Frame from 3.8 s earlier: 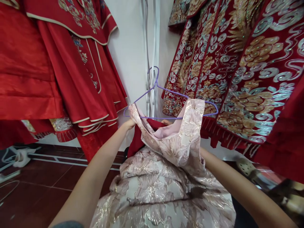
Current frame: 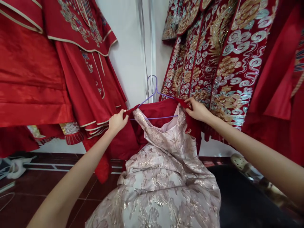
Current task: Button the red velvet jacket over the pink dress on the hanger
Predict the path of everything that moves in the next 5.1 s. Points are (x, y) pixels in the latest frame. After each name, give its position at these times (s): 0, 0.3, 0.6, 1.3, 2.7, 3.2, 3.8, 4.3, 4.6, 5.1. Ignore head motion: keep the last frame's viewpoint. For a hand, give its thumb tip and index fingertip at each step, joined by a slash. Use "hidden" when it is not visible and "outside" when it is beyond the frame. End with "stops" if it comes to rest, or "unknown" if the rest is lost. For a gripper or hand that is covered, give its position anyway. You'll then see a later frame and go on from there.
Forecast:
red velvet jacket: (158, 114) (160, 114) (163, 119) (161, 116) (163, 121) (162, 120) (164, 122) (165, 122) (167, 123) (167, 129)
left hand: (126, 115)/(124, 112) (145, 113)/(147, 112) (162, 124)/(165, 125) (156, 124)/(154, 120) (161, 122)/(158, 121) (159, 121)/(159, 121) (166, 127)/(163, 129) (188, 130)/(186, 128) (212, 158)/(206, 146) (198, 197)/(191, 187)
right hand: (185, 109)/(185, 103) (185, 105)/(183, 101) (165, 123)/(166, 118) (161, 122)/(157, 121) (162, 120)/(159, 118) (160, 120)/(161, 114) (178, 137)/(176, 125) unknown

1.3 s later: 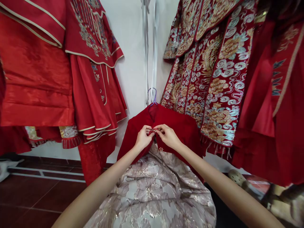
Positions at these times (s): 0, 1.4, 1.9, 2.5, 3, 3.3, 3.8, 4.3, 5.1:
red velvet jacket: (159, 125) (160, 131) (160, 130) (161, 132) (163, 132) (164, 133) (164, 139) (162, 138) (162, 138)
left hand: (154, 133)/(152, 129) (158, 131)/(156, 130) (156, 130)/(157, 130) (163, 136)/(160, 138) (184, 141)/(182, 139) (207, 171)/(201, 158) (193, 215)/(187, 204) (160, 150)/(148, 138) (167, 150)/(171, 151)
right hand: (158, 131)/(154, 130) (159, 130)/(157, 127) (158, 129)/(159, 124) (175, 148)/(173, 136) unknown

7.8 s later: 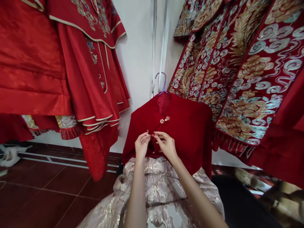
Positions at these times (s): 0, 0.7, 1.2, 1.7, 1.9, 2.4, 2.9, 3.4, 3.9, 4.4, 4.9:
left hand: (150, 138)/(148, 133) (151, 136)/(150, 133) (151, 136)/(151, 134) (153, 156)/(153, 151) (156, 158)/(153, 151) (158, 160)/(156, 153) (160, 157)/(156, 150) (157, 153)/(158, 152) (148, 145)/(149, 143) (156, 154)/(156, 150) (159, 154)/(158, 152)
right hand: (157, 136)/(155, 133) (154, 135)/(151, 132) (154, 133)/(151, 131) (169, 148)/(167, 144) (163, 152)/(162, 147) (161, 154)/(160, 152) (160, 151)/(158, 150) (161, 151)/(159, 148) (173, 143)/(171, 140) (167, 153)/(165, 151) (166, 155)/(164, 151)

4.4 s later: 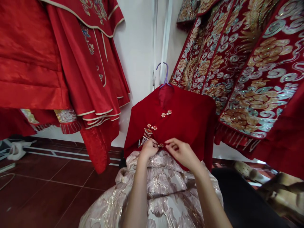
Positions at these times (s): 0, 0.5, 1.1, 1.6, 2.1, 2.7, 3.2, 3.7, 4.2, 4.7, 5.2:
left hand: (157, 148)/(157, 144) (160, 148)/(159, 146) (162, 147)/(159, 145) (160, 146)/(158, 145) (162, 148)/(158, 144) (153, 127)/(155, 127) (155, 128)/(155, 128) (168, 114)/(169, 112) (172, 114)/(172, 115) (167, 107)/(166, 107) (168, 123)/(153, 107)
right hand: (168, 147)/(166, 145) (167, 149)/(165, 145) (165, 146)/(165, 146) (163, 145)/(164, 146) (163, 146)/(164, 146) (170, 148)/(172, 149) (163, 149)/(164, 150) (181, 155)/(182, 156) (183, 152)/(183, 154) (188, 119)/(183, 113) (167, 113)/(180, 103)

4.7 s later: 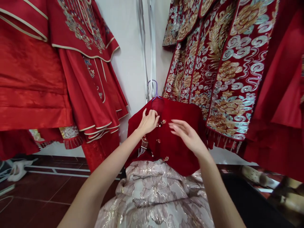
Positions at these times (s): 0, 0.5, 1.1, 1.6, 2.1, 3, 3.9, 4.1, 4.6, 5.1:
pink brocade dress: (159, 190) (159, 190) (159, 190) (159, 190) (160, 180) (160, 180) (161, 182) (161, 181) (165, 187) (165, 189)
red velvet jacket: (165, 134) (166, 135) (167, 115) (160, 122) (135, 156) stops
purple wire hanger: (156, 97) (156, 97) (156, 97) (156, 97) (156, 97) (156, 97) (156, 97) (156, 97) (156, 97) (155, 111)
left hand: (160, 118)/(159, 118) (163, 132)/(148, 118) (135, 127)/(131, 117) unknown
right hand: (175, 128)/(172, 123) (160, 124)/(172, 113) (185, 113)/(187, 104) (187, 95)/(183, 105) (181, 108)/(186, 104) (187, 108)/(190, 108) (194, 111)/(198, 111) (194, 114)/(198, 117) (190, 138)/(189, 138) (199, 138)/(199, 137)

